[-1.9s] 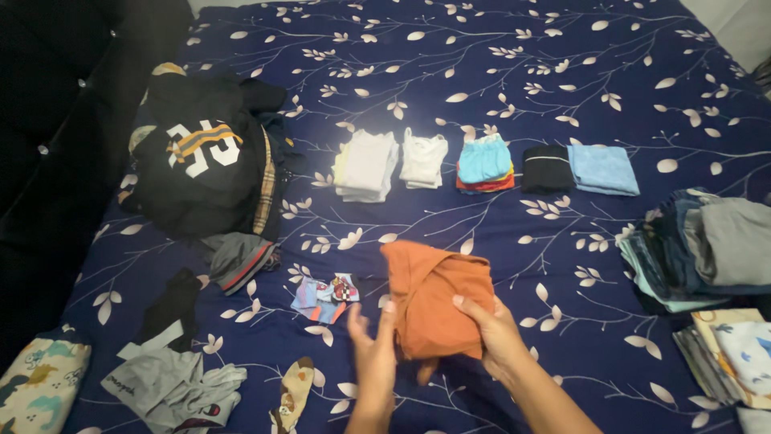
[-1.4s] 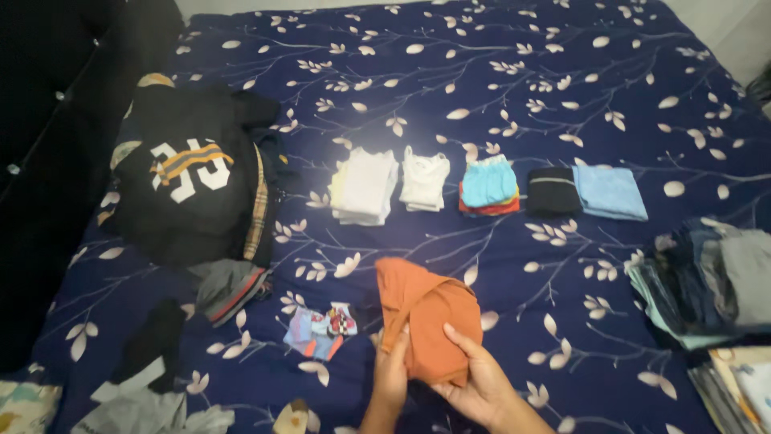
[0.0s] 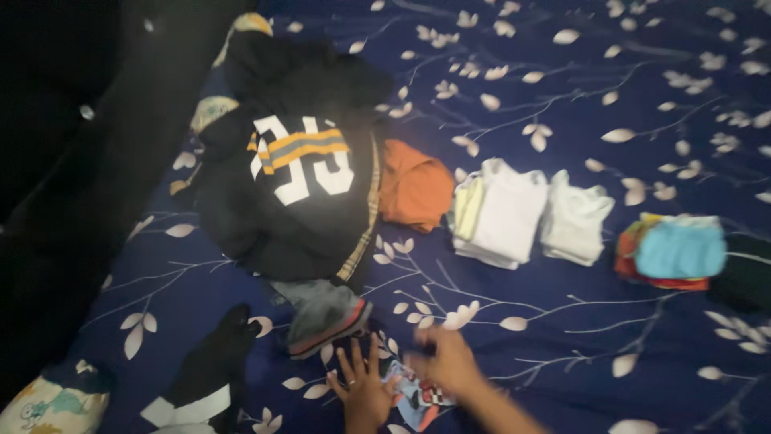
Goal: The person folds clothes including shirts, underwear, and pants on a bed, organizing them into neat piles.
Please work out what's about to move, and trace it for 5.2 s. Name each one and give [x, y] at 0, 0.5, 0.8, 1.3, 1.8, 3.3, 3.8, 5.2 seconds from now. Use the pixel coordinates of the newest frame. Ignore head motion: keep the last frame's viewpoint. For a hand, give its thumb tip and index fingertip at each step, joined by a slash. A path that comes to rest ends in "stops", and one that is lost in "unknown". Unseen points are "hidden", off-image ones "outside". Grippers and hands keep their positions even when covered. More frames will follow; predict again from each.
blue cartoon socks: [417, 395] outside outside outside outside outside stops
left hand: [403, 378]/[375, 335] [437, 425]/[427, 410] outside outside outside outside/[562, 412] outside/[559, 400] outside
right hand: [419, 353]/[418, 335] outside outside outside outside outside outside outside

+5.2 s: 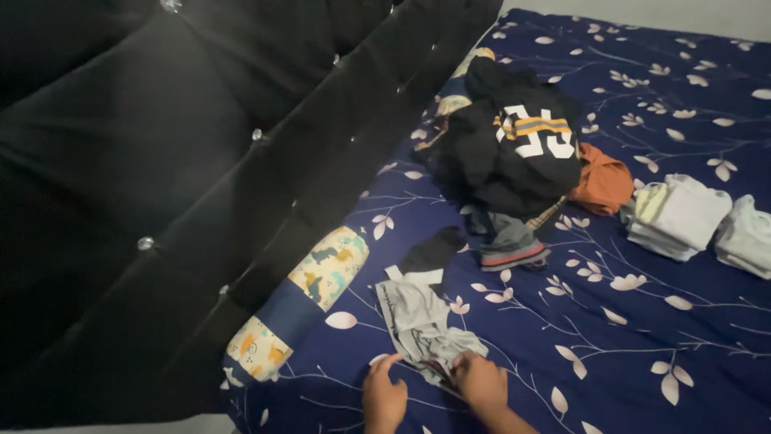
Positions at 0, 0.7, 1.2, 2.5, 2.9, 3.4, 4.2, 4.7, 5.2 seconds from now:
light grey Champion briefs: [428, 332] [430, 345] outside outside outside outside outside outside outside
left hand: [399, 378]/[399, 353] [428, 360]/[421, 328] [571, 387]/[567, 365] outside [702, 330]/[657, 327] [697, 357]/[724, 341] outside [627, 414]/[603, 390] outside
right hand: [451, 367]/[456, 363] [475, 357]/[462, 344] outside outside outside outside outside outside outside

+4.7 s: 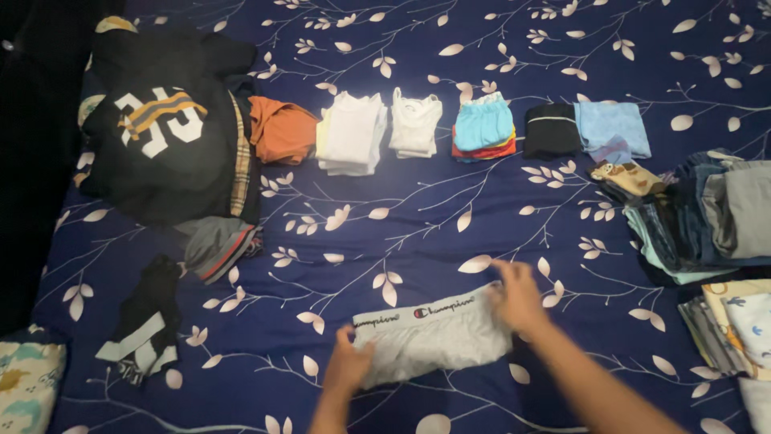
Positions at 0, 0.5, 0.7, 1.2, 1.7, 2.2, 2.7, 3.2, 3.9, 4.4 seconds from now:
light grey Champion briefs: [430, 338] [435, 337] [429, 332] [426, 327] [421, 312] [483, 285] [554, 200] [579, 113] [549, 139] [549, 139]
left hand: [373, 341]/[357, 328] [414, 371]/[421, 333] [419, 366]/[423, 334] [385, 329]/[419, 315] [408, 300]/[417, 287] [478, 251]/[470, 232] [403, 233]/[400, 195] stops
right hand: [487, 296]/[490, 265] [467, 357]/[457, 309] [442, 330]/[445, 300] [439, 333]/[413, 312] [493, 316]/[469, 291] [501, 274]/[488, 268] [570, 186]/[559, 185] [595, 98]/[590, 94] [552, 128]/[579, 116] [407, 281]/[419, 245]

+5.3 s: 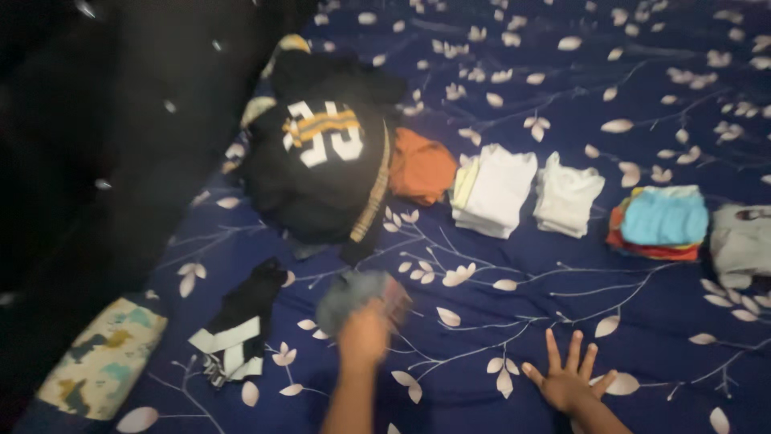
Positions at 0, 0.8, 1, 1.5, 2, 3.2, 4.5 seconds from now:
dark grey briefs with red stripe: [361, 304] outside outside outside outside outside outside
left hand: [383, 319]/[378, 310] outside outside outside/[414, 427] outside outside/[436, 433] outside/[532, 417]
right hand: [525, 368]/[553, 334] outside outside outside outside outside outside/[588, 427]

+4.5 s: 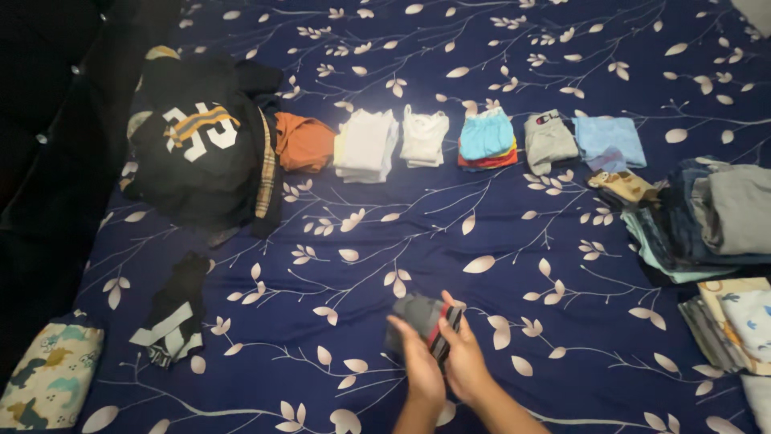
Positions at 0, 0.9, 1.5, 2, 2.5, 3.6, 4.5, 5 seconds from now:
dark grey briefs with red stripe: [424, 327] [490, 269] [562, 134] [548, 147] stops
black Calvin Klein briefs: [175, 311] [175, 311] [175, 311] [175, 311] [175, 311] [217, 312] [454, 351] [449, 314]
left hand: [399, 327]/[411, 306] [472, 277]/[492, 282] [403, 252]/[394, 224] [401, 253]/[392, 225] [406, 249]/[397, 220] [198, 333]/[200, 334] outside/[404, 420] [338, 366]/[325, 348]
right hand: [442, 319]/[444, 294] [505, 277]/[485, 272] [579, 121]/[567, 131] [550, 138]/[581, 132] [435, 280]/[454, 242] [400, 323]/[403, 295] [522, 361]/[485, 338] [629, 308]/[610, 302]

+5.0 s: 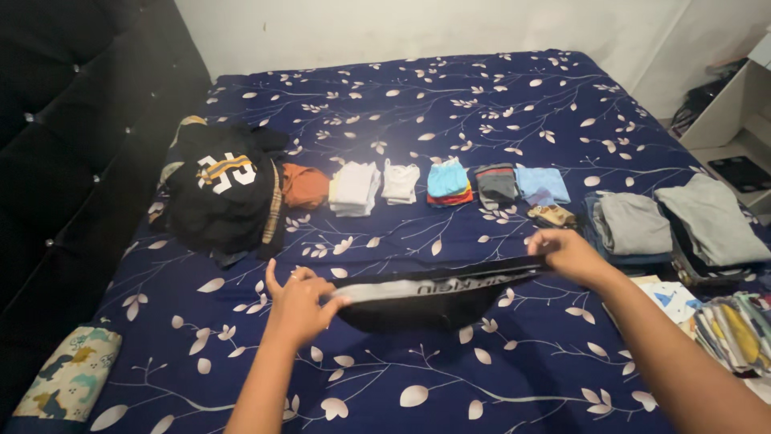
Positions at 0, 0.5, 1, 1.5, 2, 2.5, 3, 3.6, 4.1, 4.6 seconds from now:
black Calvin Klein briefs: [428, 298] [418, 314] [302, 327] [370, 321] [410, 292] [418, 311] [432, 322] [418, 337] [410, 301] [432, 290]
left hand: [346, 301]/[337, 291] [325, 286]/[334, 288] [364, 286]/[374, 296] [286, 259]/[297, 267] [326, 302]/[316, 297] [342, 297]/[347, 292] [373, 379]/[371, 343] [438, 362]/[431, 337] [401, 298]/[411, 294] [426, 294]/[448, 294]
right hand: [547, 266]/[532, 260] [543, 284]/[531, 290] [393, 333]/[377, 291] [470, 331]/[469, 310] [513, 285]/[516, 277] [489, 275]/[487, 270] [505, 354]/[493, 331] [450, 341]/[446, 324] [444, 299]/[419, 299] [464, 308]/[460, 304]

